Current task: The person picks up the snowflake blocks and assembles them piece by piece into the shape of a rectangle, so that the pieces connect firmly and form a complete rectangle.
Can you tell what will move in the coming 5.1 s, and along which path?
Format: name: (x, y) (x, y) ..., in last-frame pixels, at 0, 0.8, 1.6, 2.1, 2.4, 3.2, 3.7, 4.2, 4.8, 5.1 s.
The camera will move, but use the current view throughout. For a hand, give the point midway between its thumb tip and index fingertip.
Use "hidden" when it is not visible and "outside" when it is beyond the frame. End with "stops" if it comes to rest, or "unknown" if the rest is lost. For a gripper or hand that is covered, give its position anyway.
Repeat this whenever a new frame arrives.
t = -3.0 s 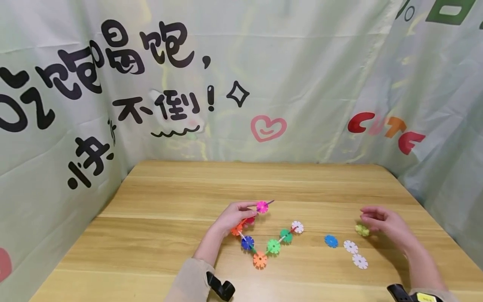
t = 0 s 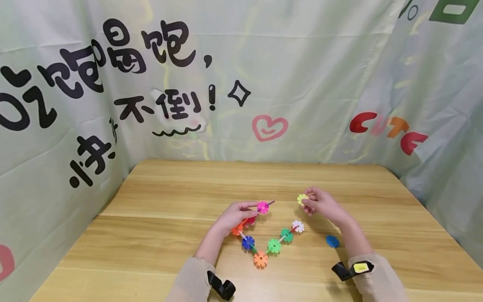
yellow snowflake block: (303, 200) (281, 198) (277, 199) (276, 200) (276, 200) (270, 200) (258, 202) (252, 201) stops
left hand: (263, 210) (263, 209) (262, 209) (262, 209) (262, 209) (265, 210) (260, 205) (256, 202) stops
right hand: (307, 200) (285, 196) (281, 198) (279, 199) (279, 199) (274, 198) (264, 202) (270, 198) (298, 198) (316, 202)

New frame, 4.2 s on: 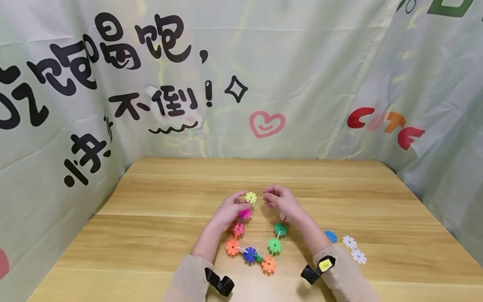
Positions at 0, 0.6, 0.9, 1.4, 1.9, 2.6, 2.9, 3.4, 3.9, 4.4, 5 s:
light blue snowflake block: (331, 237) (331, 237) (331, 237) (331, 237) (330, 237) (331, 235) (330, 232) (326, 221) (313, 208) (298, 199) (278, 196)
right hand: (268, 194) (296, 195) (314, 198) (329, 213) (333, 232) (334, 236) (333, 233) (327, 218) (315, 203) (301, 197) (282, 193)

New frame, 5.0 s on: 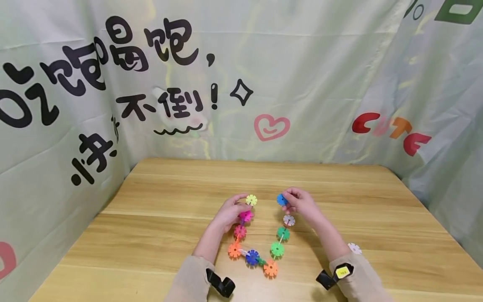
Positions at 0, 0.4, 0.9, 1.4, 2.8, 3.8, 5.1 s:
light blue snowflake block: (282, 200) (269, 200) (263, 203) (261, 203) (259, 204) (256, 206) (255, 206)
right hand: (286, 196) (274, 198) (268, 202) (267, 203) (264, 205) (278, 201) (351, 217)

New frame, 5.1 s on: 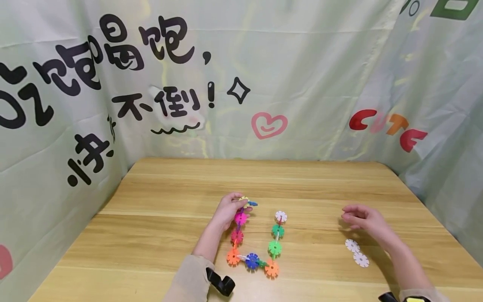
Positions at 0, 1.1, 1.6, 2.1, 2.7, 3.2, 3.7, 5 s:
white snowflake block: (352, 246) (351, 245) (350, 240) (339, 227) (308, 211) (285, 205) (267, 204) (262, 205)
right hand: (348, 214) (356, 246) (354, 242) (340, 227) (311, 211) (288, 205) (270, 205) (264, 205)

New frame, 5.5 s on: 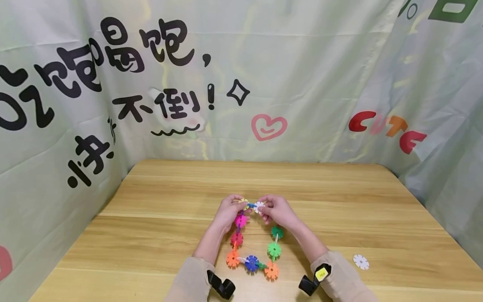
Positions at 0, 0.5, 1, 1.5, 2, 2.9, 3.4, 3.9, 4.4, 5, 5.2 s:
white snowflake block: (361, 262) (361, 262) (361, 262) (361, 262) (361, 262) (361, 262) (359, 258) (359, 248) (354, 240) (326, 218) (316, 213)
right hand: (261, 207) (261, 208) (263, 204) (283, 206) (313, 209) (361, 247) (364, 261) (362, 250) (355, 238) (330, 217) (320, 214)

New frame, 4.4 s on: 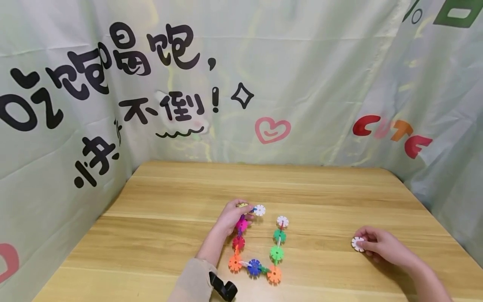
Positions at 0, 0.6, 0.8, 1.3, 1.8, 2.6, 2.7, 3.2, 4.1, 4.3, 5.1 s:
white snowflake block: (358, 244) (330, 222) (320, 216) (300, 211) (286, 206) (271, 209) stops
right hand: (359, 243) (333, 221) (324, 217) (304, 211) (290, 205) (276, 209) (276, 210) stops

